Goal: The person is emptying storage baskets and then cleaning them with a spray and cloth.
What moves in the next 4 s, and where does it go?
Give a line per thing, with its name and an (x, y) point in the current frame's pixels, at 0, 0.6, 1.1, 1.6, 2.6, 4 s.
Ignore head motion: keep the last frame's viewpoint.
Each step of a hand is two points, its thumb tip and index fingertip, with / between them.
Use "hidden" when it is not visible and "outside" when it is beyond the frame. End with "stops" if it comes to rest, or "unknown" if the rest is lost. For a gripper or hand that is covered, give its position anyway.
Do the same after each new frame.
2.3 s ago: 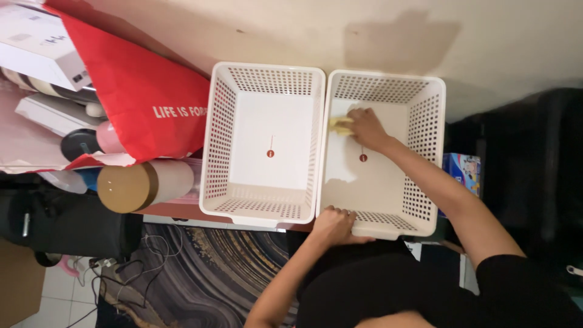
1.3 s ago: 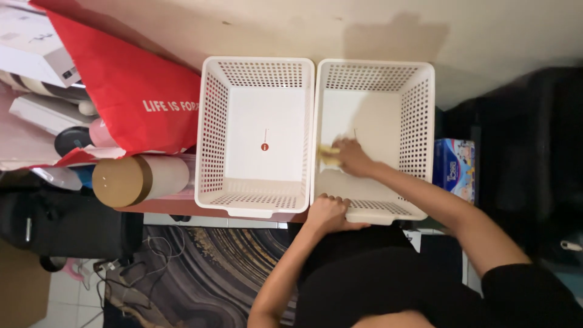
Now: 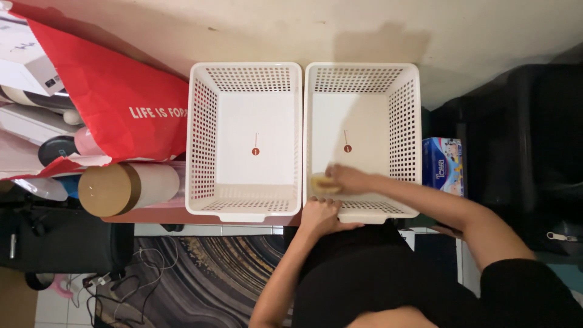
yellow cleaning cloth: (324, 184) (322, 106) (344, 104) (348, 126) (331, 107) (343, 119)
right hand: (327, 189)/(315, 180) (329, 110)/(316, 104) (350, 108)/(344, 96) (352, 138)/(342, 116) (337, 118)/(322, 99) (346, 135)/(341, 120)

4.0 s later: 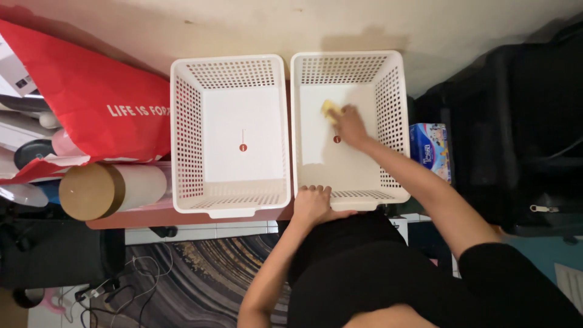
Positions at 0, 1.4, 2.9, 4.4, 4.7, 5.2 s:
yellow cleaning cloth: (332, 110) (355, 91) (324, 93) (331, 110) (319, 175) (342, 120)
left hand: (355, 214)/(324, 196) (289, 115)/(287, 82) (291, 111)/(293, 76) (347, 212)/(342, 195) (344, 211)/(341, 194) (361, 217)/(339, 193)
right hand: (335, 126)/(329, 111) (357, 98)/(359, 88) (329, 109)/(321, 93) (339, 123)/(330, 113) (332, 175)/(317, 172) (341, 124)/(346, 121)

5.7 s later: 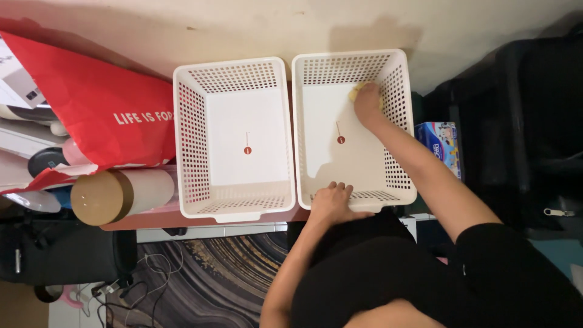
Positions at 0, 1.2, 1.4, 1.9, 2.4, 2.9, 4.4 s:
yellow cleaning cloth: (361, 93) (344, 104) (318, 84) (309, 103) (338, 186) (352, 87) (311, 92)
left hand: (371, 217)/(347, 192) (358, 208)/(338, 186) (349, 198)/(326, 180) (354, 214)/(324, 189) (357, 208)/(332, 184) (353, 213)/(323, 190) (351, 216)/(321, 196)
right hand: (362, 99)/(368, 89) (339, 108)/(340, 106) (320, 94)/(317, 84) (319, 110)/(305, 102) (339, 187)/(329, 186) (360, 100)/(357, 93) (321, 99)/(311, 84)

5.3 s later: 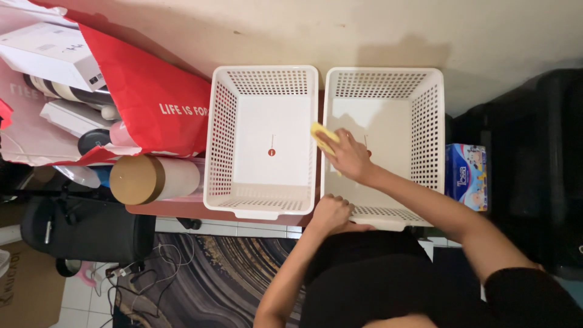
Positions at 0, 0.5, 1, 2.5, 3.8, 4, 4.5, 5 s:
yellow cleaning cloth: (323, 138) (329, 101) (324, 150) (350, 100) (350, 116) (350, 126) (436, 76) (397, 83)
white perforated plastic basket: (383, 149) (382, 151) (384, 154) (376, 159) (383, 161) (384, 156) (385, 153) (382, 158)
left hand: (371, 229)/(347, 210) (371, 233)/(342, 216) (368, 236)/(342, 215) (366, 245)/(337, 224) (370, 247)/(341, 223) (371, 243)/(342, 220) (353, 113)/(347, 92) (340, 88)/(351, 70)
right hand: (326, 151)/(320, 128) (325, 115)/(325, 97) (335, 161)/(317, 147) (363, 105)/(351, 92) (349, 126)/(336, 109) (351, 130)/(344, 119) (433, 93)/(433, 72) (403, 96)/(396, 76)

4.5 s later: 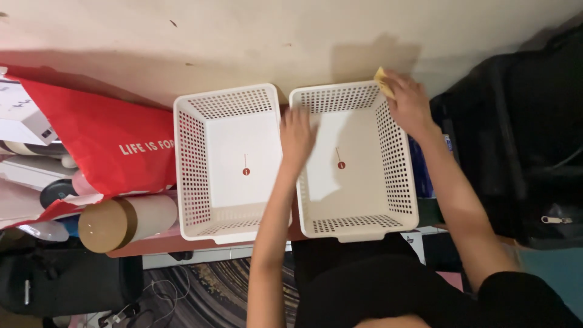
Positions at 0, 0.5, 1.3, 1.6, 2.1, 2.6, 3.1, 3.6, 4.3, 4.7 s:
yellow cleaning cloth: (384, 83) (351, 94) (400, 98) (399, 104) (402, 120) (402, 142) (397, 116) (403, 180) (382, 98) (401, 164)
left hand: (316, 127)/(306, 109) (301, 105)/(309, 87) (302, 103)/(305, 87) (356, 101)/(357, 81) (363, 89)/(369, 82) stops
right hand: (385, 98)/(381, 79) (360, 104)/(349, 88) (398, 113)/(397, 94) (393, 116)/(396, 98) (403, 143)/(401, 114) (401, 163)/(398, 133) (396, 137)/(390, 110) (403, 198)/(396, 170) (386, 110)/(385, 94) (400, 181)/(396, 159)

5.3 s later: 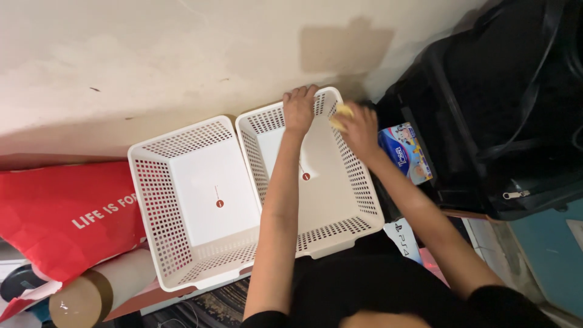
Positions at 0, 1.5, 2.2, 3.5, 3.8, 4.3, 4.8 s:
yellow cleaning cloth: (341, 117) (327, 105) (339, 115) (358, 128) (356, 121) (328, 105) (334, 111)
left hand: (313, 98)/(316, 88) (311, 96)/(314, 87) (312, 99)/(316, 88) (363, 207)/(356, 184) (360, 234)/(344, 222) (361, 238)/(335, 226) (363, 237)/(334, 229)
right hand: (342, 128)/(334, 117) (335, 116)/(331, 102) (314, 118)/(313, 114) (354, 139)/(358, 115) (358, 133)/(357, 108) (329, 110)/(320, 95) (319, 116)/(319, 106)

